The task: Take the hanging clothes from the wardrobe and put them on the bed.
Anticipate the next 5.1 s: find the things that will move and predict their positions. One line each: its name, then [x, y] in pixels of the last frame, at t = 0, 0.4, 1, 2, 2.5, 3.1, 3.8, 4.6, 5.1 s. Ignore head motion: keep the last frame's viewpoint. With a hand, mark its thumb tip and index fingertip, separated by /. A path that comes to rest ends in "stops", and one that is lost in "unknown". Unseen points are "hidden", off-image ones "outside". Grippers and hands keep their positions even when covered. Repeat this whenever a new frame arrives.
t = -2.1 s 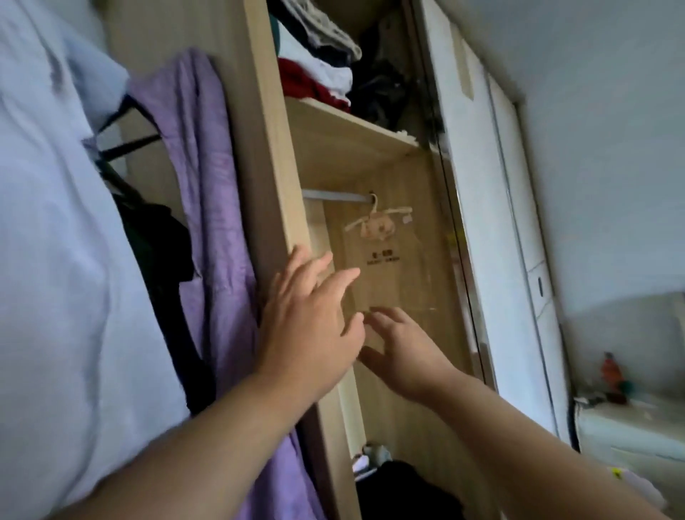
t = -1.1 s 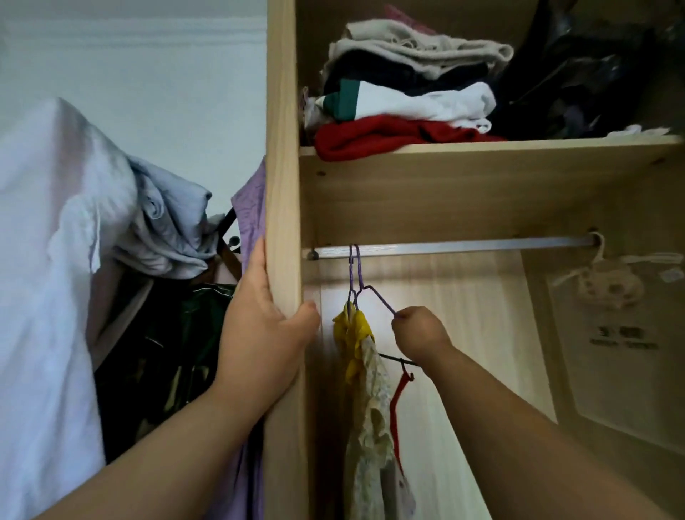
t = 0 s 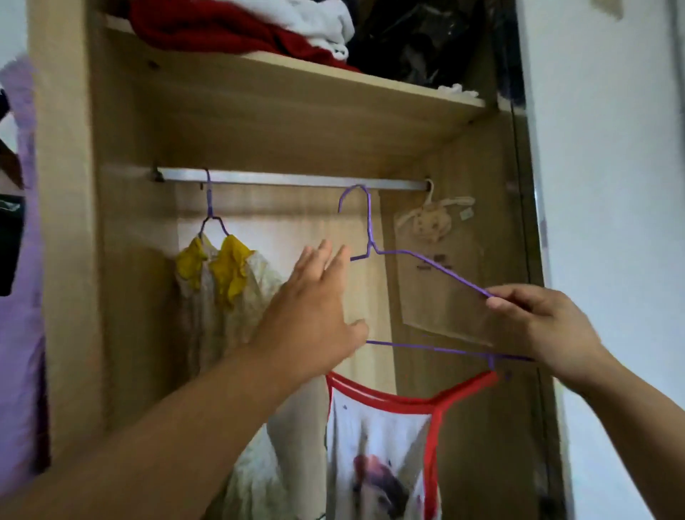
white camisole with red trim on hanger: [383, 461] outside hidden hidden hidden hidden hidden hidden hidden
pale dress with yellow collar on hanger: [236, 375] [236, 375] [236, 375] [236, 375] [236, 375] [236, 375] [236, 375] [236, 375] [214, 337]
left hand: [369, 310]/[345, 230] [474, 426]/[457, 445] unknown
right hand: [484, 297]/[477, 307] outside unknown

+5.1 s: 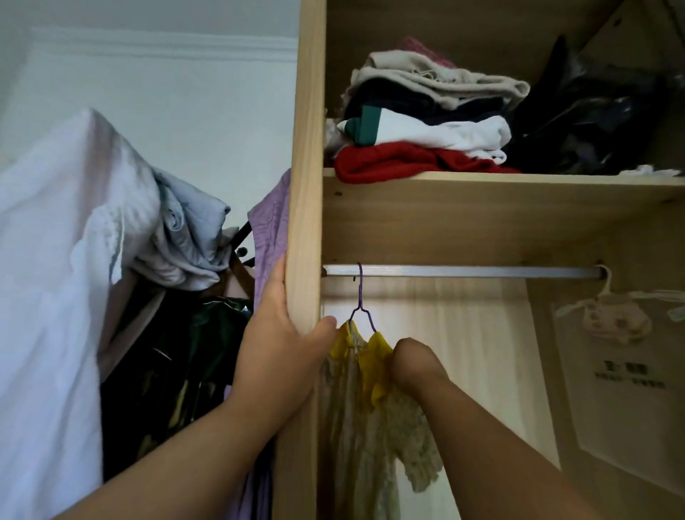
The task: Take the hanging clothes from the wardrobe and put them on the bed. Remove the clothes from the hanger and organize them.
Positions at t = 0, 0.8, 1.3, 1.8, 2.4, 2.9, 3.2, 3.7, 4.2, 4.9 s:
pale dress with yellow collar on hanger: [369, 440] outside hidden hidden hidden hidden hidden hidden hidden hidden
left hand: [334, 316]/[294, 245] [575, 387]/[533, 325] outside unknown
right hand: [400, 360]/[396, 363] outside unknown

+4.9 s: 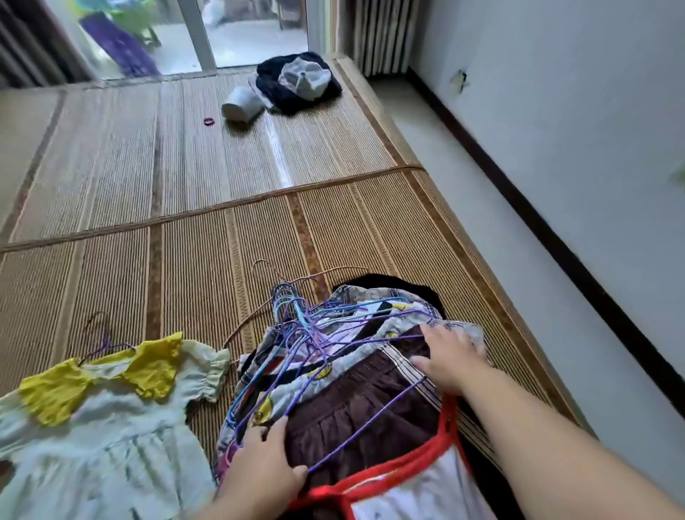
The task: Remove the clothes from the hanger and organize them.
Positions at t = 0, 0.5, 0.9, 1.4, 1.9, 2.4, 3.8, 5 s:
white camisole with red trim on hanger: [412, 495] [419, 515] outside hidden hidden hidden outside outside
left hand: [310, 461]/[285, 406] [267, 420]/[270, 419] outside unknown
right hand: [410, 354]/[422, 320] [446, 336]/[435, 332] [282, 436]/[286, 407] unknown

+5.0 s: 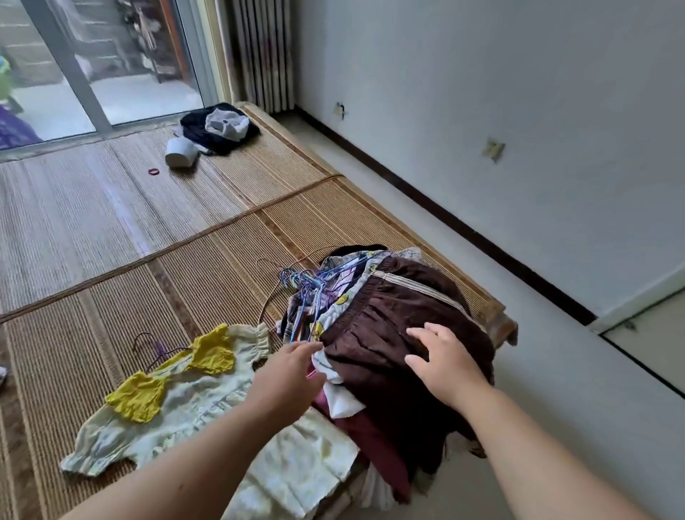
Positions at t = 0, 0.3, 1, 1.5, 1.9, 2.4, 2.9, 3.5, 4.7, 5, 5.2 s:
dark brown shorts with white stripes on hanger: [401, 354] [401, 354] [401, 354] [382, 347] [386, 337] [249, 423] outside outside outside stops
left hand: [327, 369]/[325, 337] [330, 326]/[325, 302] [345, 324]/[331, 312] [326, 315]/[326, 311] [311, 302]/[319, 305] outside/[21, 449] unknown
right hand: [405, 355]/[405, 329] [400, 301]/[399, 281] [380, 281]/[371, 251] [387, 277]/[372, 248] [395, 242]/[395, 249] [242, 306]/[251, 317] outside outside [367, 310]/[365, 293] [386, 279]/[381, 265] [375, 273]/[367, 260]

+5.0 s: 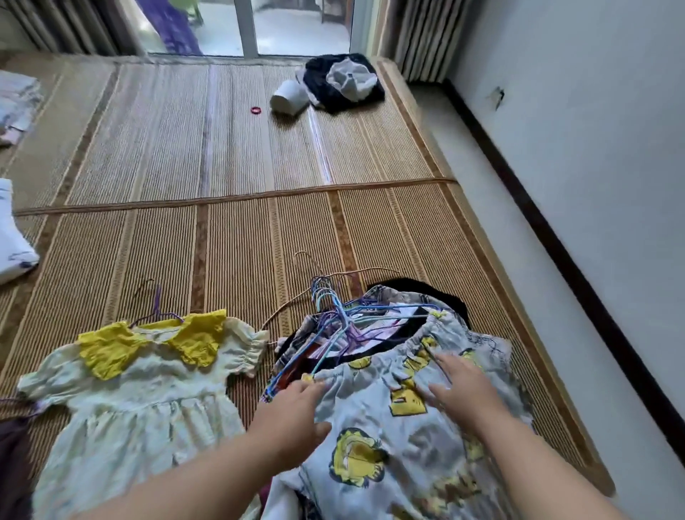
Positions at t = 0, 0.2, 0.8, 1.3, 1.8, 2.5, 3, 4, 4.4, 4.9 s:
light shorts with yellow cartoon print on hanger: [401, 440] [401, 440] [397, 426] [413, 479] outside hidden outside outside outside outside
left hand: [333, 417]/[331, 373] [334, 401]/[328, 367] [334, 393]/[320, 352] [311, 424]/[302, 441] outside unknown
right hand: [429, 378]/[434, 347] [422, 349]/[422, 322] [420, 343]/[426, 332] [466, 396]/[481, 390] outside unknown

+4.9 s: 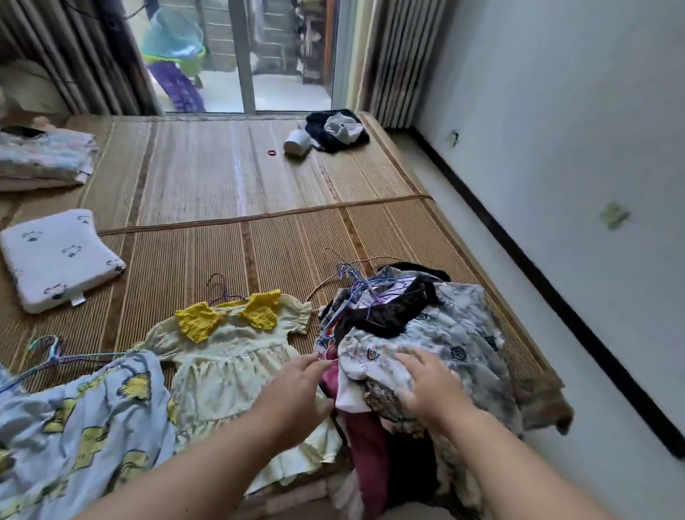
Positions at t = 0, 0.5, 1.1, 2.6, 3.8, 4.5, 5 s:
black and white floral top on hanger: [428, 348] [428, 348] [418, 342] outside outside [637, 172] [550, 143]
left hand: [337, 393]/[334, 350] [390, 326]/[379, 305] [375, 330]/[358, 310] [163, 403]/[167, 390] outside [578, 143]/[584, 147] [508, 145]/[511, 147]
right hand: [392, 388]/[393, 350] [440, 305]/[440, 281] [423, 295]/[414, 285] [421, 285]/[427, 293] outside [634, 132]/[627, 133] [524, 113]/[518, 117]

